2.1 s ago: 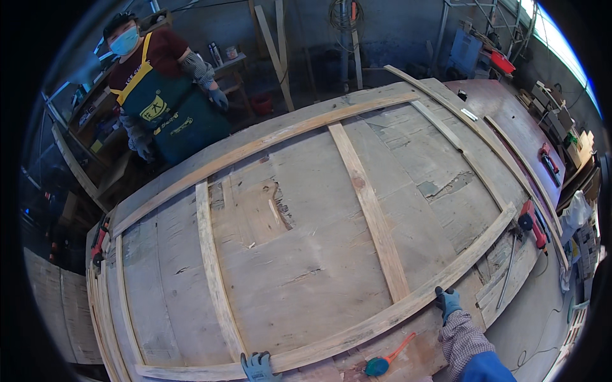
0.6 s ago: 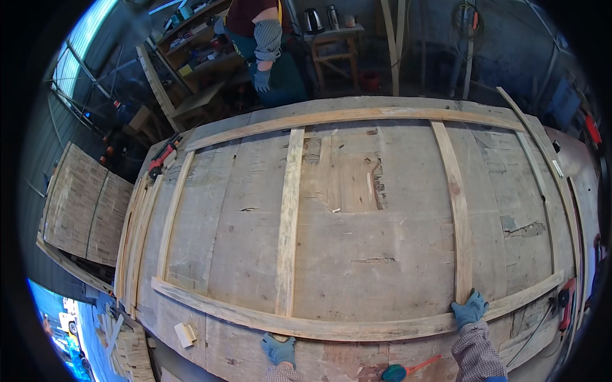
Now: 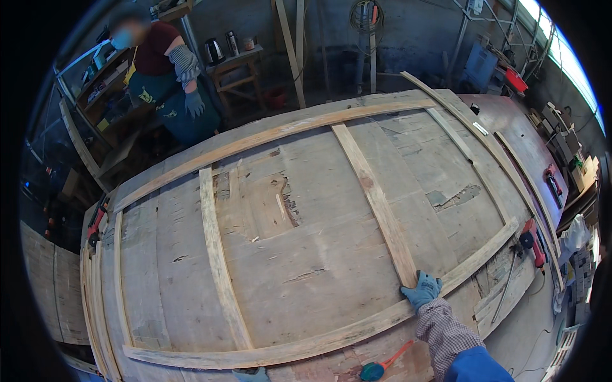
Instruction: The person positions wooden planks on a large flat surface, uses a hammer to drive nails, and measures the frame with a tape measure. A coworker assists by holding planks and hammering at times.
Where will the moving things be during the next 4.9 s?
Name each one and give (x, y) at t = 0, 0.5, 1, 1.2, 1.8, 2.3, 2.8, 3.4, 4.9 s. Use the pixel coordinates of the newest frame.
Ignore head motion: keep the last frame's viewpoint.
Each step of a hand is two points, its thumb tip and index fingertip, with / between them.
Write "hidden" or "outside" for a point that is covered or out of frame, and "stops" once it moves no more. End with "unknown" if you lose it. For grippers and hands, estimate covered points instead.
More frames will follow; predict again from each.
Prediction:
green tape measure with orange strap: (372, 371) (372, 371) (372, 371) (372, 371) (372, 370) (372, 369) (370, 366) outside (433, 351)
long pale wooden plank: (349, 335) (347, 334) (326, 338) (323, 340) (308, 345) stops
left hand: (263, 365)/(234, 363) (261, 368)/(229, 365) (264, 367)/(229, 358) (260, 364)/(224, 355) (256, 361)/(220, 356) (252, 363)/(218, 360) (244, 358)/(231, 355) outside (221, 342)/(210, 338)
right hand: (403, 289)/(419, 274) (402, 290)/(419, 273) (406, 318)/(415, 295) (382, 368)/(382, 346) (374, 376)/(368, 356) (375, 376)/(369, 355) (369, 374)/(369, 352) outside (430, 354)/(425, 344)

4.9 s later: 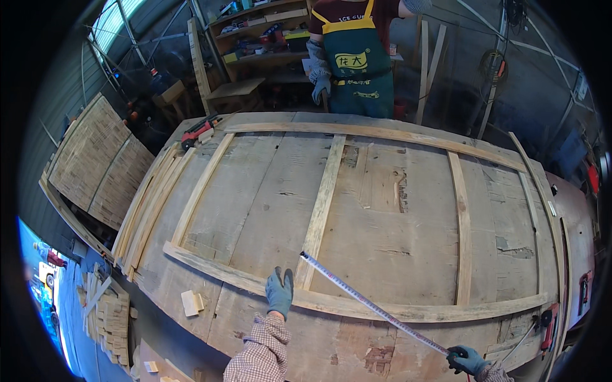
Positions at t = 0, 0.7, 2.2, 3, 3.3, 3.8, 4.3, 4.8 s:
green tape measure with orange strap: (456, 356) (445, 326) (433, 332) (428, 335) (425, 336) (427, 332) (397, 299) (422, 279)
left hand: (291, 276)/(278, 270) (316, 264)/(298, 252) (307, 286)/(286, 273) (309, 285)/(289, 271) (309, 287)/(288, 272) (308, 287)/(285, 272) (298, 265)/(304, 264) (278, 264)/(266, 258)
right hand: (451, 359)/(449, 352) (440, 327)/(439, 323) (432, 338)/(432, 328) (426, 339)/(425, 330) (422, 339)/(422, 331) (423, 335)/(422, 328) (397, 308)/(392, 299) (422, 283)/(418, 278)

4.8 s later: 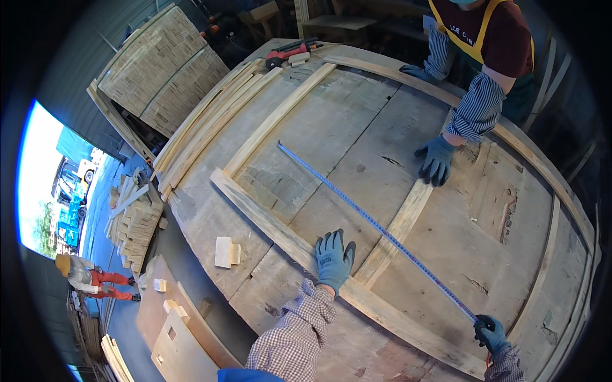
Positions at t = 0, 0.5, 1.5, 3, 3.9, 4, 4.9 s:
green tape measure with orange strap: (482, 326) (482, 282) (486, 259) outside outside outside (441, 329)
left hand: (351, 244)/(339, 231) (349, 255)/(340, 239) (342, 257)/(338, 242) (322, 252)/(322, 239) outside outside (446, 330)/(449, 324)
right hand: (479, 329)/(477, 320) (480, 284)/(477, 276) (486, 266)/(484, 256) outside outside outside (491, 356)/(493, 354)

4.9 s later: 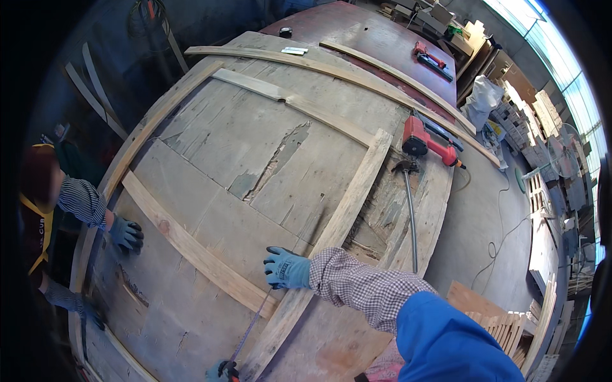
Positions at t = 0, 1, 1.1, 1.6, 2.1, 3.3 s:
green tape measure with orange strap: (229, 372) (219, 357) (219, 354) (219, 353) (227, 355) (227, 354)
left hand: (231, 366)/(229, 357) (217, 351)/(220, 346) (216, 347)/(217, 342) (217, 345)/(217, 341) (225, 350)/(226, 346) (226, 348)/(227, 346)
right hand: (276, 288)/(276, 281) (315, 289)/(312, 266) (316, 304)/(314, 281) (271, 318)/(272, 291) (266, 316)/(275, 291) (262, 323)/(265, 297)

